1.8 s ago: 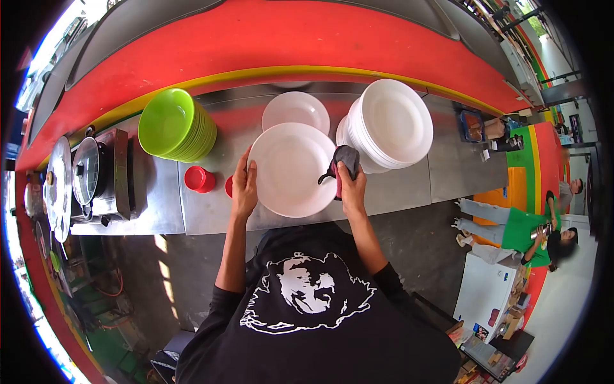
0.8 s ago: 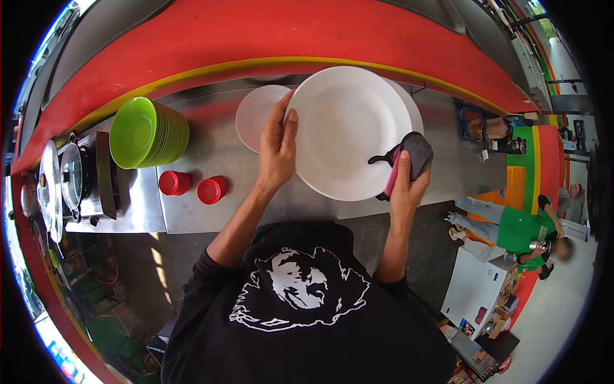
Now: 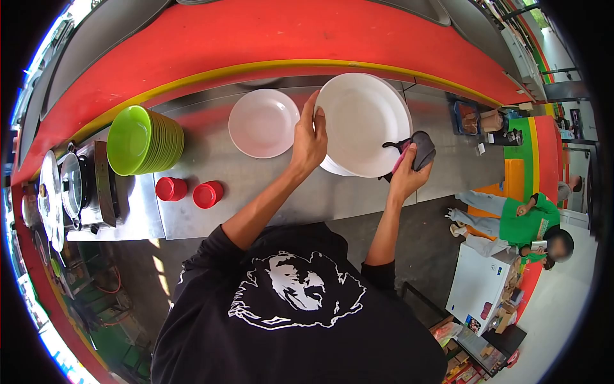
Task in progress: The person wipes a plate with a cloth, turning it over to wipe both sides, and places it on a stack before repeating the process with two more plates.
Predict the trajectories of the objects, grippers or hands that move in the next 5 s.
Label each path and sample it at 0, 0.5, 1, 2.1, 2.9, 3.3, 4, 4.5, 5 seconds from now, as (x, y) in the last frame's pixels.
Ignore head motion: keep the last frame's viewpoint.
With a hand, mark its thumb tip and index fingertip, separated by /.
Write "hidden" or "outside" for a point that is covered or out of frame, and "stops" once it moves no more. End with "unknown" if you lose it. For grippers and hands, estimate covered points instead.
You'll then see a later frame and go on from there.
white plate: (264, 124) (264, 124) (264, 124) (264, 124) (256, 136) (253, 154) (235, 212) (258, 232) (305, 243)
gray and pink cloth: (414, 154) (401, 183) (373, 213) (291, 128) (291, 143) (287, 165) (238, 226) (259, 216) (294, 216)
left hand: (321, 110)/(317, 92) (329, 116)/(316, 99) (257, 149)/(264, 132) (228, 114)/(228, 115) (233, 143)/(221, 131) (221, 159)/(221, 147) (197, 199)/(211, 200) (208, 215)/(225, 209) (257, 230)/(269, 225)
right hand: (415, 144)/(420, 145) (420, 179)/(421, 174) (388, 214)/(397, 205) (289, 123)/(303, 118) (290, 138)/(300, 132) (291, 158)/(295, 153) (224, 237)/(229, 210) (248, 228)/(252, 199) (286, 227)/(288, 197)

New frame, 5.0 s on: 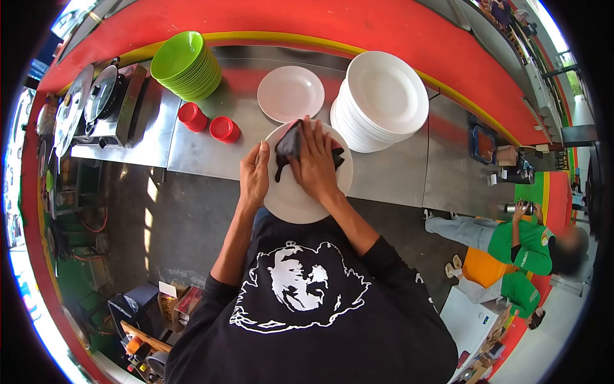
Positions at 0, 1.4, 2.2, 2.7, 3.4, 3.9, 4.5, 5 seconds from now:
white plate: (305, 172) (312, 177) (299, 164) (305, 168) (323, 199) (300, 164) (328, 199) (319, 184)
gray and pink cloth: (301, 147) (336, 153) (319, 180) (317, 195) (334, 162) (350, 180) (391, 185) (371, 173)
left hand: (263, 142)/(275, 150) (278, 162)/(280, 163) (262, 151)/(269, 147) (264, 156)/(271, 154) (308, 167)/(304, 167) (252, 155)/(265, 148) (254, 190)/(289, 172) (271, 176)/(283, 190)
right hand: (290, 157)/(301, 125) (325, 163)/(340, 132) (313, 198)/(321, 161) (306, 220)/(308, 180) (323, 174)/(325, 144) (339, 180)/(338, 177) (403, 185)/(378, 189) (370, 173)/(362, 159)

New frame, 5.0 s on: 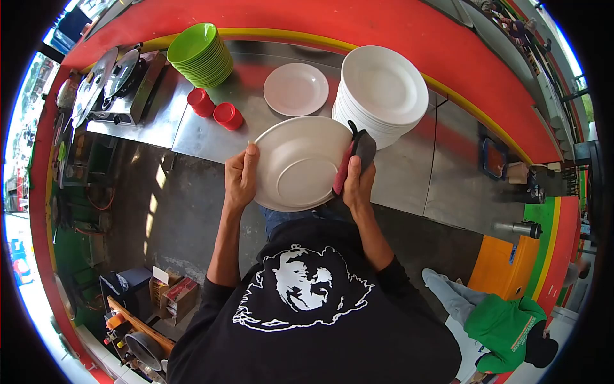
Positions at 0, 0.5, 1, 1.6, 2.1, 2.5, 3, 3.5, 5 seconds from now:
white plate: (302, 164) (305, 173) (305, 182) (294, 185) (296, 173) (300, 186) (296, 173) (292, 182) (294, 172)
gray and pink cloth: (357, 156) (341, 143) (318, 151) (309, 147) (345, 153) (342, 157) (341, 155) (341, 162) (310, 152)
left hand: (251, 145)/(265, 165) (276, 147)/(277, 168) (293, 153)/(291, 168) (275, 152)/(274, 171) (248, 166)/(260, 185) (279, 156)/(284, 169) (257, 159)/(267, 177) (261, 150)/(270, 168) (249, 162)/(269, 160)
right hand: (354, 154)/(350, 143) (343, 136)/(355, 115) (307, 159)/(325, 128) (295, 156)/(316, 125) (340, 146)/(349, 138) (332, 154)/(347, 140) (335, 153)/(346, 135) (333, 157)/(343, 144) (303, 148)/(327, 114)

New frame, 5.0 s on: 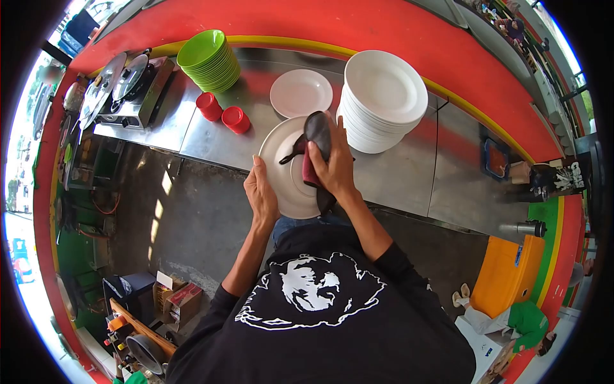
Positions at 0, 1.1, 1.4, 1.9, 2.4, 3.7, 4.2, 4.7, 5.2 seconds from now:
white plate: (300, 168) (341, 174) (357, 144) (382, 96) (383, 90) stops
white plate: (301, 94) (301, 94) (301, 94) (301, 94) (301, 94) (301, 94) (301, 94) (296, 97) (278, 95)
gray and pink cloth: (316, 148) (392, 171) (425, 151) (439, 107) (433, 99) (301, 112) (314, 105) (314, 108) (295, 111)
left hand: (258, 158)/(277, 157) (297, 141)/(310, 125) (315, 124)/(319, 105) (347, 78)/(343, 64) (349, 76)/(343, 63) (256, 82)/(261, 83) (273, 82)/(269, 85) (274, 91)/(269, 90) (246, 80)/(255, 87)
right hand: (309, 145)/(332, 112) (394, 174)/(383, 158) (423, 146)/(424, 137) (438, 98)/(437, 96) (430, 92)/(439, 90) (298, 109)/(315, 101) (316, 95)/(327, 98) (316, 99)/(324, 101) (291, 110)/(310, 102)

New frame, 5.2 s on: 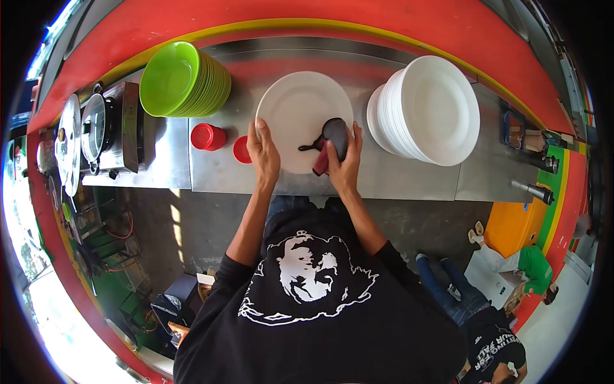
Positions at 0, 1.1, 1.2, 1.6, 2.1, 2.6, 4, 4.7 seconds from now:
white plate: (304, 123) (361, 215) (359, 214) (374, 216) (377, 226) (367, 225) (376, 245) (368, 232)
gray and pink cloth: (331, 143) (378, 213) (374, 221) (358, 246) (379, 212) (381, 210) (407, 222) (404, 218)
left hand: (260, 120)/(270, 118) (316, 217)/(326, 201) (314, 219)/(322, 202) (329, 219)/(338, 203) (343, 221)/(351, 209) (329, 230)/(334, 213) (348, 238)/(348, 233) (326, 243)/(330, 221)
right hand: (327, 143)/(346, 126) (372, 206)/(375, 186) (371, 221)/(378, 198) (349, 248)/(352, 221) (367, 207)/(386, 181) (373, 206)/(391, 182) (398, 227)/(415, 201) (397, 220)/(410, 202)

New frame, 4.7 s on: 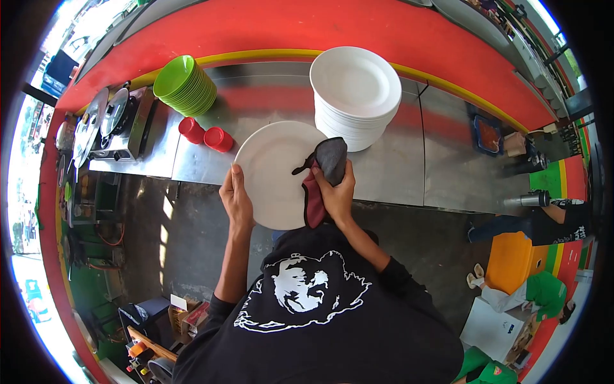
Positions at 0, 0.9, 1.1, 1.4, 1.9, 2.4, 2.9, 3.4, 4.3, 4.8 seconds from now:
white plate: (283, 176) (293, 194) (285, 189) (291, 164) (288, 185) (274, 166) (274, 151) (266, 173) (272, 177) (276, 178)
gray and pink cloth: (325, 171) (317, 165) (320, 167) (326, 173) (318, 160) (309, 159) (312, 169) (323, 166) (299, 152) (282, 156)
left hand: (235, 167)/(248, 162) (273, 159)/(275, 165) (255, 156)/(262, 163) (247, 164)/(258, 162) (269, 155)/(273, 158) (227, 160)/(238, 156) (229, 167)/(241, 158) (223, 149)/(236, 149) (259, 157)/(254, 179) (244, 158)/(258, 172)
right hand: (315, 168)/(331, 156) (309, 169)/(314, 143) (309, 167)/(321, 147) (318, 167)/(331, 162) (309, 166)/(314, 143) (299, 157)/(313, 143) (300, 168)/(317, 154) (314, 171)/(320, 143) (290, 154)/(309, 133) (275, 166)/(284, 129)

